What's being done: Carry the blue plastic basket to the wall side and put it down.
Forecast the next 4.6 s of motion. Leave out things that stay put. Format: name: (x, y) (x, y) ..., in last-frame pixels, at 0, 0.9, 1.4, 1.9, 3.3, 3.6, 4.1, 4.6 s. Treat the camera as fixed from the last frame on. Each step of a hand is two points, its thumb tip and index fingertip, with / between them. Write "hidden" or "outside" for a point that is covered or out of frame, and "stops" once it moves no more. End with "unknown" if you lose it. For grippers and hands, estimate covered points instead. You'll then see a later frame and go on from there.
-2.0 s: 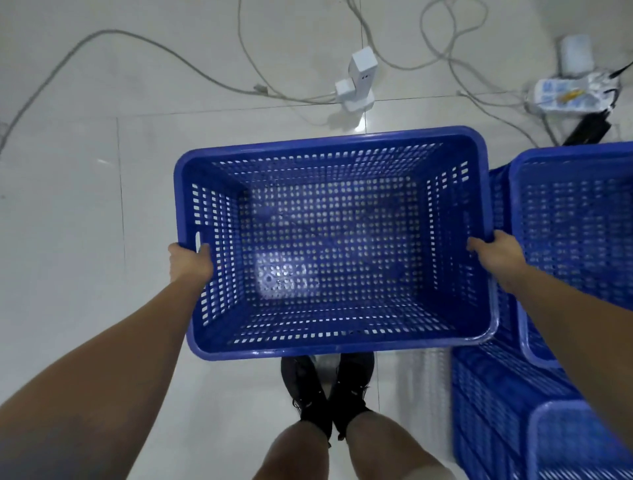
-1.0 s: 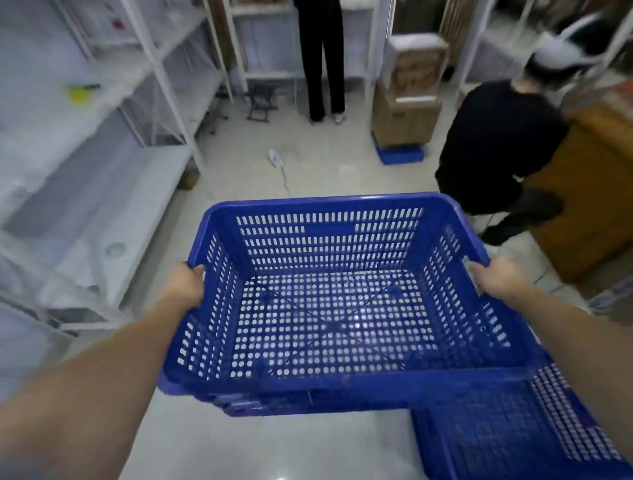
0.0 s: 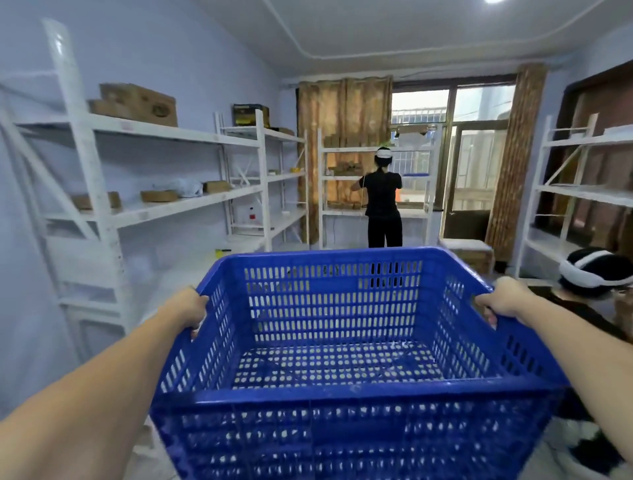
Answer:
dark blue plastic basket: (346, 361) (79, 396) outside outside outside outside outside outside
left hand: (201, 298)/(193, 309) outside outside outside outside outside outside outside
right hand: (480, 304)/(491, 320) (198, 292)/(207, 301) (54, 326)/(72, 334) outside outside outside outside outside

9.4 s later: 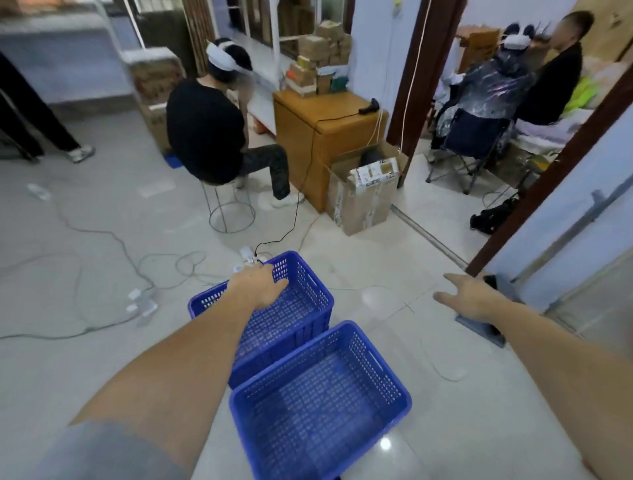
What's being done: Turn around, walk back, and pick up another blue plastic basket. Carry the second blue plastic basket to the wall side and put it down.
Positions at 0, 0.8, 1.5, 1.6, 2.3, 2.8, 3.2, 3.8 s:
lighter blue plastic basket: (318, 404) (318, 404) (322, 402) (321, 402) (322, 350) (317, 225) (319, 199) (227, 224)
left hand: (286, 278)/(270, 273) (265, 386)/(250, 393) (245, 441)/(248, 455) (244, 444)/(246, 457) (197, 385)/(200, 413) (112, 217)/(119, 239) (69, 147)/(72, 184) outside
right hand: (433, 293)/(448, 274) (376, 333)/(381, 325) (370, 361)/(375, 358) (373, 362)/(373, 362) (384, 287)/(391, 296) (417, 132)/(433, 163) (430, 90)/(447, 111) (325, 107)/(338, 112)

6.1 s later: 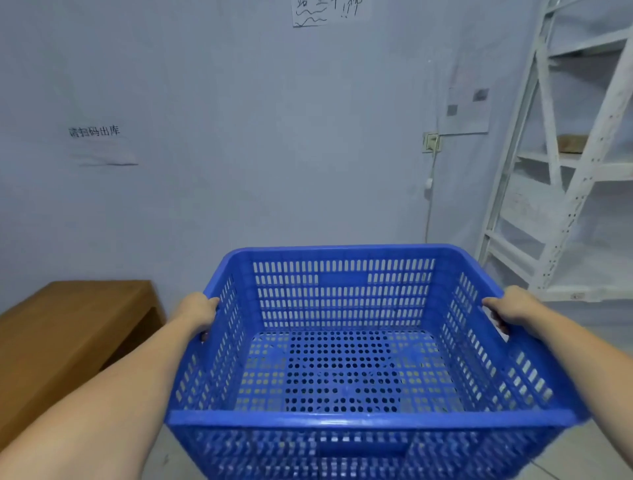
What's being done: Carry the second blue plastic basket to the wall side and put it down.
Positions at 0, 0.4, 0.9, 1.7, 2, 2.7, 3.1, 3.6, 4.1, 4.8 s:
lighter blue plastic basket: (358, 361) (347, 289) (357, 265) (342, 296) (340, 306) (339, 310) stops
left hand: (205, 321)/(208, 306) (241, 278)/(241, 277) (278, 263)/(271, 274) (282, 302)/(275, 311) (284, 311)/(278, 320) stops
right hand: (491, 306)/(499, 320) (447, 275)/(451, 284) (425, 268)/(428, 277) (395, 300)/(400, 308) (391, 308)/(399, 317) (389, 314)/(395, 321) stops

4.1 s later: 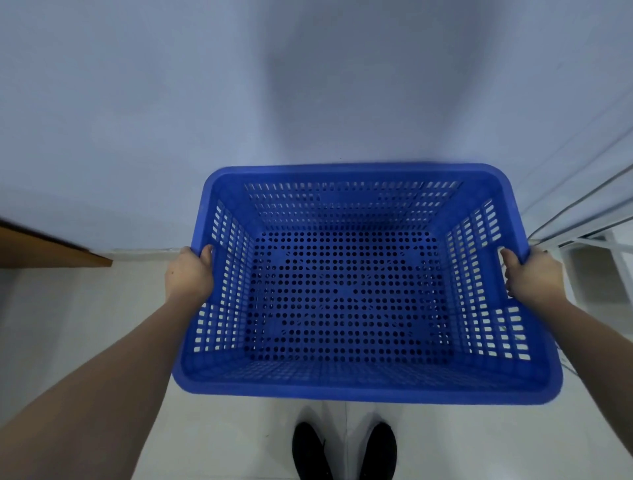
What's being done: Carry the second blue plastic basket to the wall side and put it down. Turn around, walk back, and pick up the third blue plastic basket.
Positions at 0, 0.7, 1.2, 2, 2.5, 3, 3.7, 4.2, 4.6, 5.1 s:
lighter blue plastic basket: (362, 285) (361, 292) (374, 327) (374, 327) (374, 327) (374, 327) hidden hidden hidden hidden
left hand: (209, 243)/(197, 263) (210, 250)/(199, 266) (238, 215)/(207, 186) unknown
right hand: (503, 246)/(514, 266) (502, 249)/(513, 265) (513, 212)/(546, 182) unknown

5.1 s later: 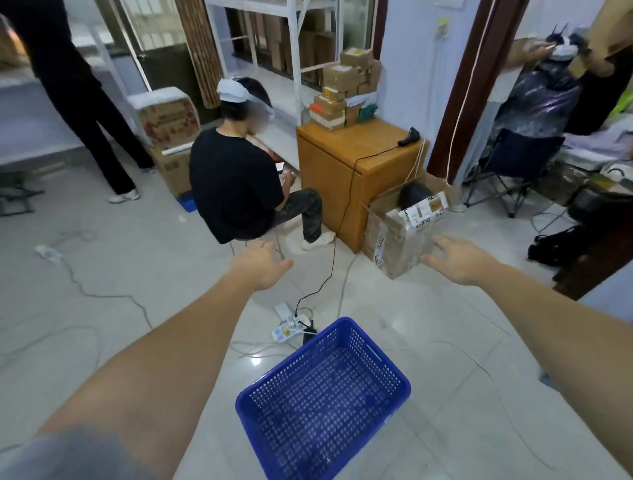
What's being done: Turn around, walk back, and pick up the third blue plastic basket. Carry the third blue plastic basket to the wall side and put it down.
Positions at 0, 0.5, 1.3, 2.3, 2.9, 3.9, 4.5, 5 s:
blue plastic basket: (322, 401) (322, 401) (329, 405) (333, 406) (303, 312) (267, 194) (194, 228) (51, 305)
left hand: (293, 259)/(274, 245) (270, 324)/(248, 323) (271, 421)/(258, 433) (245, 437)/(248, 450) (187, 327)/(189, 349) outside/(18, 162) outside outside
right hand: (423, 255)/(437, 235) (381, 284)/(386, 272) (371, 347)/(377, 340) (376, 335)/(380, 339) (386, 235)/(393, 244) (399, 83)/(405, 87) (297, 91)/(311, 107) (148, 126)/(169, 134)

